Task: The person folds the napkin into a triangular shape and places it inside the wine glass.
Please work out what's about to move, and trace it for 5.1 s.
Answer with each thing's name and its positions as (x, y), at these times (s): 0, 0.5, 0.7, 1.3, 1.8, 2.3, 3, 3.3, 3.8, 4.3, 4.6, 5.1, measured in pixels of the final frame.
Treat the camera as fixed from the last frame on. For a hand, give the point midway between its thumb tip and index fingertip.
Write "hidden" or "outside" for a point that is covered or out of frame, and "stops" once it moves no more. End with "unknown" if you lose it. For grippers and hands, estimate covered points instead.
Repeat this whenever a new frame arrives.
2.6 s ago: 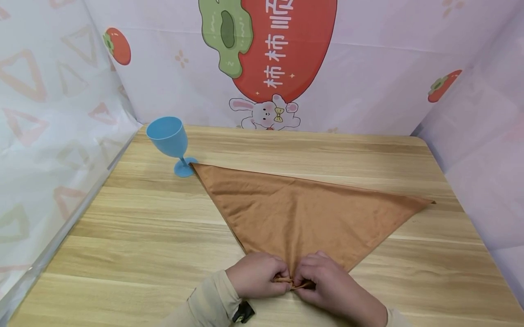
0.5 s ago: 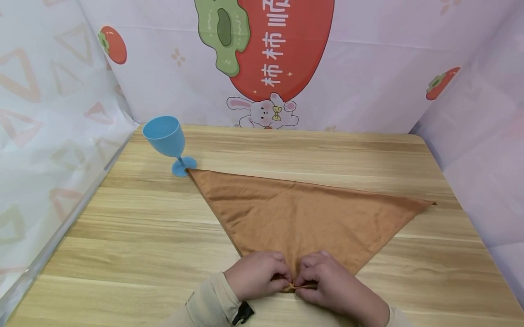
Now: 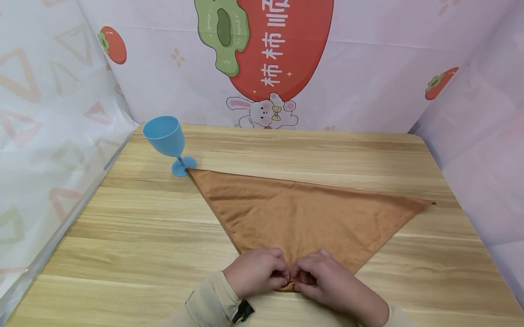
left hand: (287, 288) (287, 291) (288, 290) (287, 294) (286, 291) (284, 283) (281, 276) (282, 277) (279, 278) (283, 284) (283, 283) (282, 278)
right hand: (293, 290) (294, 295) (295, 297) (296, 295) (297, 295) (299, 288) (299, 285) stops

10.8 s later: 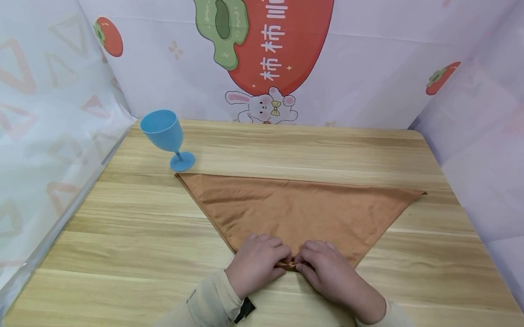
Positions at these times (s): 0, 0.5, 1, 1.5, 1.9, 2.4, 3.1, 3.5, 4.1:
left hand: (286, 270) (287, 271) (285, 264) (286, 266) (284, 269) (281, 267) (277, 265) (276, 262) (275, 260)

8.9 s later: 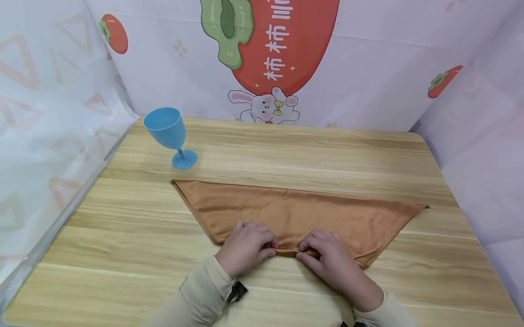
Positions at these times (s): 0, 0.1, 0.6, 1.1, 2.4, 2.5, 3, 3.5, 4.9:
left hand: (277, 253) (277, 253) (275, 252) (274, 255) (273, 253) (272, 254) (272, 251) (271, 247) (268, 247)

